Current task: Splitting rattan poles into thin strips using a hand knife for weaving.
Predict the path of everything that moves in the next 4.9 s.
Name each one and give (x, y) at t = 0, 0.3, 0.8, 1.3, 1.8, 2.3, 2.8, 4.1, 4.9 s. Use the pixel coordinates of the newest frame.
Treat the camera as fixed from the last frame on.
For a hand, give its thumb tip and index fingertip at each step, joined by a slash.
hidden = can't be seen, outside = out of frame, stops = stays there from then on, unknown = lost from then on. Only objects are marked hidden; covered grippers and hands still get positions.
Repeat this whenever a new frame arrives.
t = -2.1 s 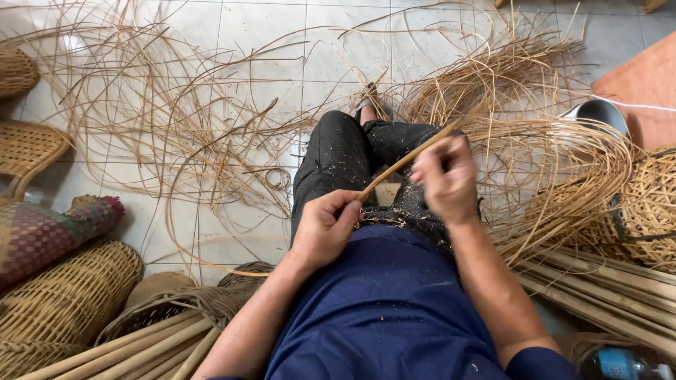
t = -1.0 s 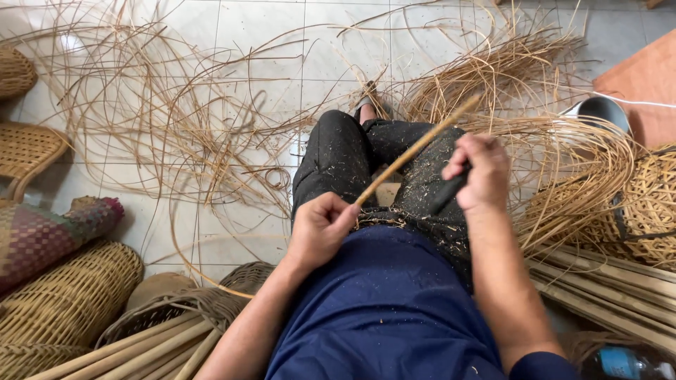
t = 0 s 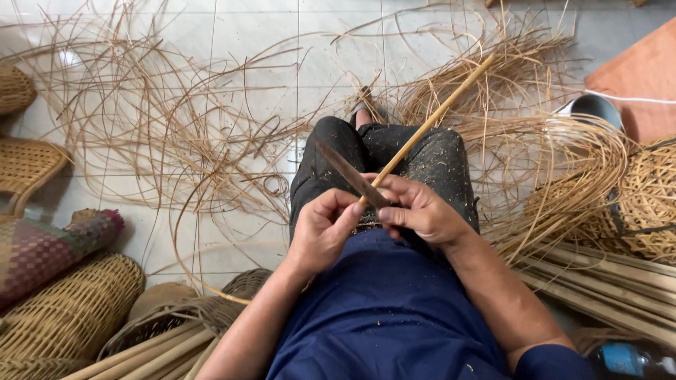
long thin rattan strip: (397, 158) (397, 158) (387, 172) (400, 173) (390, 170) (390, 164) (409, 167) (387, 178) (396, 173)
dark-bladed hand knife: (364, 188) (354, 203) (421, 149) (364, 200) (380, 180) (410, 159) (443, 135) (408, 154) (463, 141)
left hand: (361, 208)/(362, 212) (357, 209)/(360, 212) (352, 220)/(355, 221) (356, 227)/(358, 227) (352, 216)/(351, 209) (353, 207)/(353, 202) (342, 230)/(342, 241) (356, 218)/(352, 227) (345, 234)/(346, 238)
right hand: (381, 213)/(363, 176) (371, 225)/(358, 202) (420, 170)/(413, 132) (389, 225)/(370, 190) (401, 213)/(382, 172) (430, 192)/(408, 146) (444, 166)/(431, 128) (416, 185)/(406, 151) (461, 147)/(452, 113)

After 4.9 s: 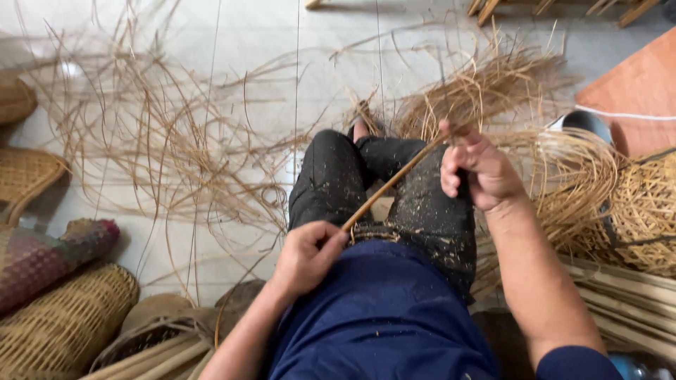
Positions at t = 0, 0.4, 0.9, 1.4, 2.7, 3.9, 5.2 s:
long thin rattan strip: (391, 180) (397, 167) (391, 175) (393, 180) (380, 162) (396, 193) (371, 178)
dark-bladed hand knife: (456, 148) (345, 212) (433, 133) (353, 206) (348, 205) (341, 209) (379, 162)
left hand: (342, 241)/(343, 245) (353, 228)/(353, 239) (343, 233)/(347, 240) (354, 227)/(353, 229) (356, 216)/(362, 221) (358, 221)/(365, 220) (346, 218)/(352, 212)
right hand: (454, 155)/(444, 122) (374, 233)/(352, 200) (437, 159)/(426, 129) (377, 219)/(360, 193) (367, 227)/(357, 189) (364, 229)/(350, 190) (391, 194)/(382, 163)

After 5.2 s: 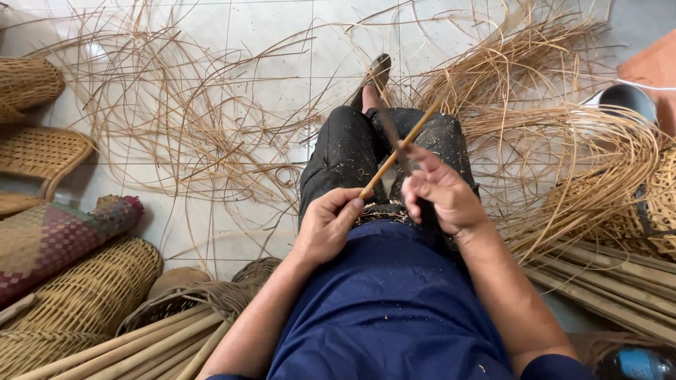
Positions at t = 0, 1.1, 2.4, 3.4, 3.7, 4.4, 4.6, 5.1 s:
long thin rattan strip: (389, 163) (405, 163) (408, 167) (403, 161) (409, 159) (398, 166) (395, 169) (399, 166)
dark-bladed hand knife: (397, 146) (360, 195) (457, 155) (420, 139) (384, 158) (450, 174) (435, 192) (368, 185)
left hand: (362, 203)/(368, 197) (366, 206)/(373, 208) (360, 214)/(366, 222) (364, 216)/(369, 218) (363, 214)/(367, 217) (361, 218)/(359, 220) (363, 211)/(365, 214) (362, 209)/(367, 211)
right hand: (409, 179)/(401, 146) (387, 221)/(367, 186) (454, 154)/(436, 119) (433, 166)/(423, 135) (405, 193)/(387, 167) (440, 156)/(431, 124) (423, 176)/(403, 146) (393, 206)/(374, 184)

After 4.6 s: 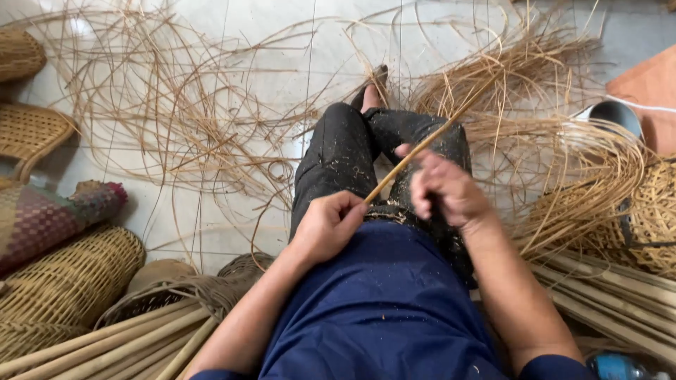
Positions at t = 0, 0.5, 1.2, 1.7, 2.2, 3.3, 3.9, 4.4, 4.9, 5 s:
long thin rattan strip: (395, 171) (400, 168) (406, 161) (400, 157) (402, 158) (401, 166) (385, 176) (376, 158) (393, 156) (398, 161)
dark-bladed hand knife: (433, 196) (367, 185) (365, 187) (360, 190) (364, 186) (353, 195) (395, 159) (355, 198) (364, 190) (354, 192)
left hand: (361, 211)/(363, 215) (361, 209)/(365, 212) (367, 207)/(374, 204) (377, 202)/(378, 205) (368, 202)/(366, 206) (365, 206)/(376, 208) (357, 203)/(356, 206) (352, 198)/(364, 189) (372, 209)/(377, 201) (364, 205)/(370, 205)
right hand: (422, 180)/(403, 149) (390, 208)/(373, 185) (386, 208)/(373, 182) (379, 212)/(368, 172) (377, 207)/(368, 174) (375, 218)/(371, 171) (400, 182)/(395, 168) (378, 218)/(371, 184) stops

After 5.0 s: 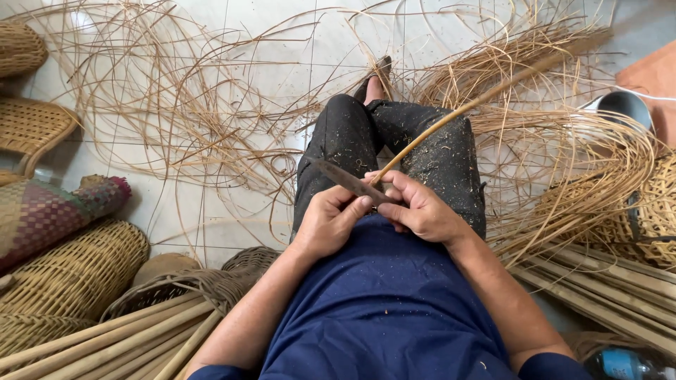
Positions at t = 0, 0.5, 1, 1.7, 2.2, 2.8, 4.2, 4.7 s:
long thin rattan strip: (401, 154) (404, 151) (401, 153) (409, 160) (408, 164) (398, 152) (412, 170) (397, 172)
dark-bladed hand knife: (357, 186) (385, 155) (428, 124) (382, 167) (414, 182) (371, 174) (372, 182) (440, 185)
left hand: (367, 199)/(373, 199) (365, 195)/(371, 191) (361, 196)/(370, 196) (367, 204)/(374, 203) (369, 199)/(375, 200) (364, 201)/(365, 210) stops
right hand: (382, 207)/(369, 177) (398, 179)/(388, 157) (432, 149)/(422, 116) (402, 196)/(390, 176) (414, 186)/(398, 160) (389, 195)/(375, 169) (395, 205)/(379, 177) (431, 167)/(417, 135)

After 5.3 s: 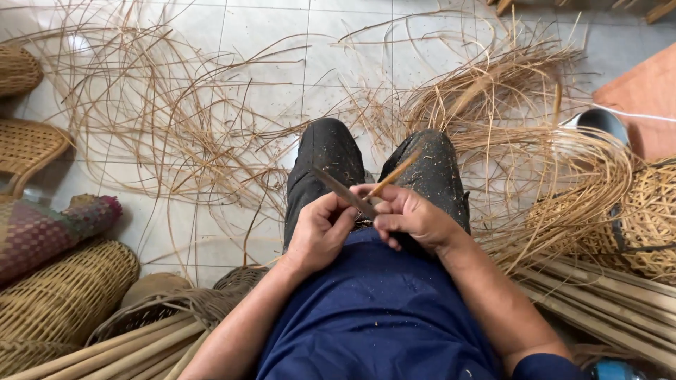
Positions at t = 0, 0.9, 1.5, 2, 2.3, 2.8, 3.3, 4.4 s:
long thin rattan strip: (394, 174) (395, 173) (397, 173) (394, 165) (392, 160) (383, 161) (386, 163) (380, 164)
dark-bladed hand knife: (356, 201) (362, 194) (382, 174) (362, 193) (351, 201) (348, 193) (349, 197) (362, 198)
left hand: (356, 212)/(361, 214) (355, 216)/(362, 212) (349, 224)/(355, 219) (360, 212)/(370, 208) (378, 213)/(386, 203) (369, 208)/(368, 214) (366, 207)/(370, 218) (350, 207)/(362, 210)
right hand: (376, 222)/(357, 189) (380, 217)/(361, 183) (398, 200)/(382, 171) (381, 215)/(366, 181) (375, 222)/(360, 177) (371, 218)/(369, 166) (372, 218)/(365, 168) (381, 221)/(376, 168)

